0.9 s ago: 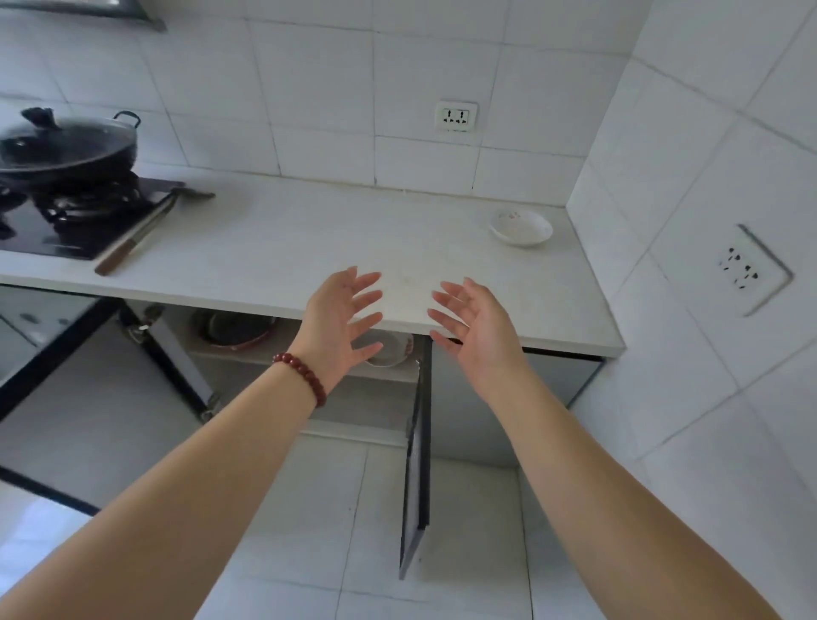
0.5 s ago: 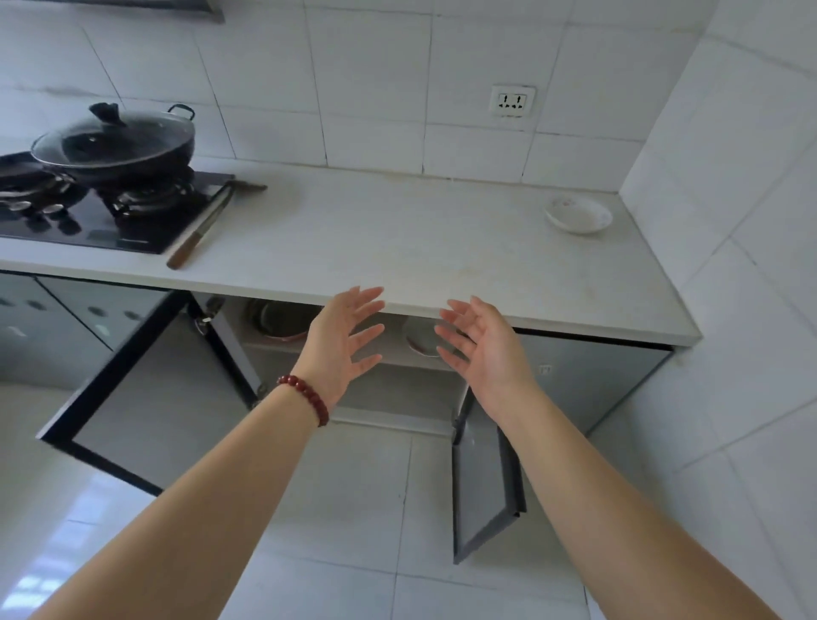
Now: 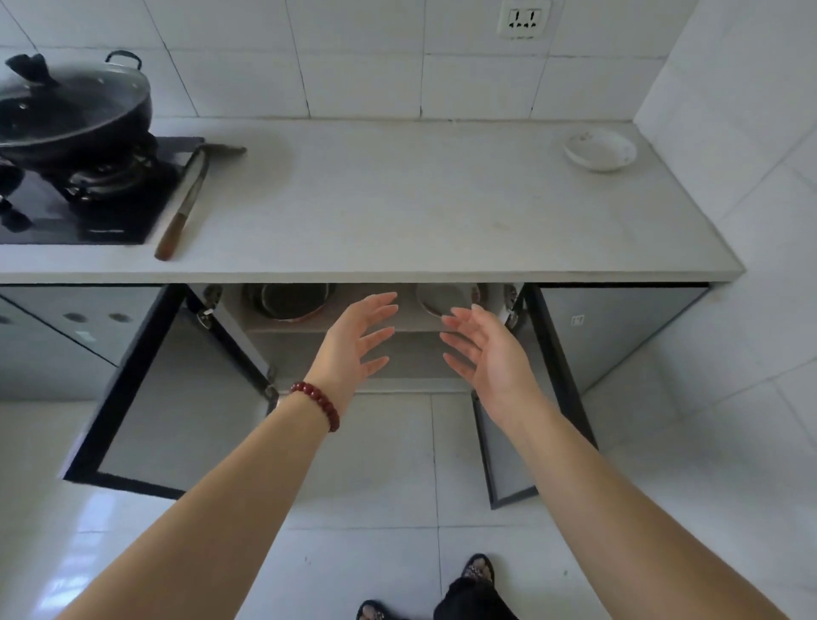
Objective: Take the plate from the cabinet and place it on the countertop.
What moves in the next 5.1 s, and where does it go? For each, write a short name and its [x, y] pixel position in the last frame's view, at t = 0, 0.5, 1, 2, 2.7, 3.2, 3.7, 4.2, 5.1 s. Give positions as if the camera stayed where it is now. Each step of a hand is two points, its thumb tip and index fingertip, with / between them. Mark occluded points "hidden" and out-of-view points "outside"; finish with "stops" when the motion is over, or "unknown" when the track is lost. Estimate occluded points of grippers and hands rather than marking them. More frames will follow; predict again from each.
white plate with red and orange pattern: [447, 298] [447, 298] [447, 298] [447, 298] [447, 302] [445, 310] [445, 313] [445, 314] [436, 326]
left hand: [380, 301]/[399, 294] [426, 277]/[437, 274] [428, 285]/[443, 288] [418, 301]/[424, 298] [415, 296]/[426, 297] [411, 305]/[424, 308] [411, 303]/[420, 307] [408, 297]/[413, 300] [395, 298]/[403, 308]
right hand: [471, 309]/[450, 311] [501, 278]/[484, 282] [478, 298]/[466, 297] [472, 315]/[468, 311] [480, 317]/[473, 312] [484, 320]/[473, 314] [484, 320]/[476, 314] [485, 316]/[479, 312] [480, 321]/[467, 320]

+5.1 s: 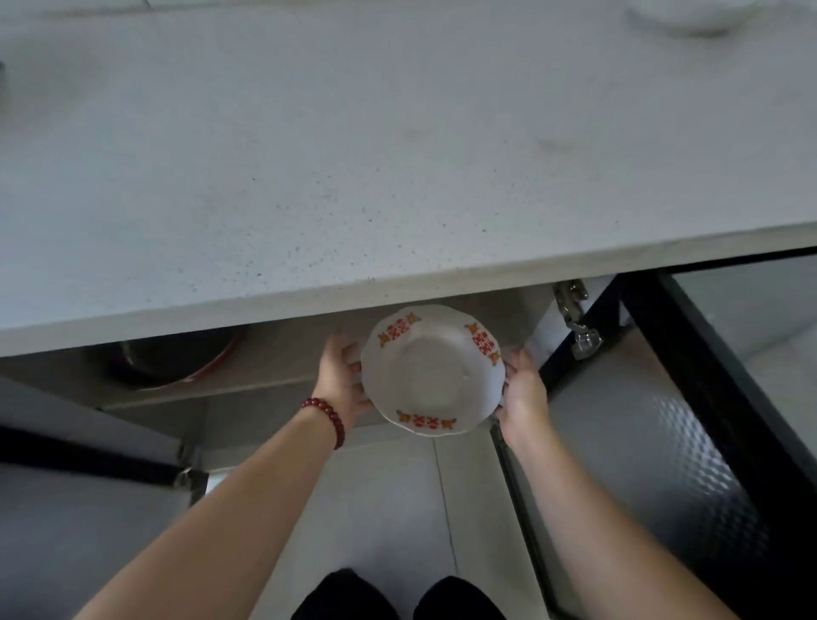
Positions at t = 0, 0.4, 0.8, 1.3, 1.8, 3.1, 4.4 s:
white plate with red and orange pattern: [433, 369] [451, 435] [500, 546] hidden hidden outside outside
left hand: [344, 330]/[366, 342] [284, 390]/[333, 407] [64, 441]/[245, 441] unknown
right hand: [518, 352]/[492, 352] [595, 388]/[553, 383] outside/[698, 404] unknown

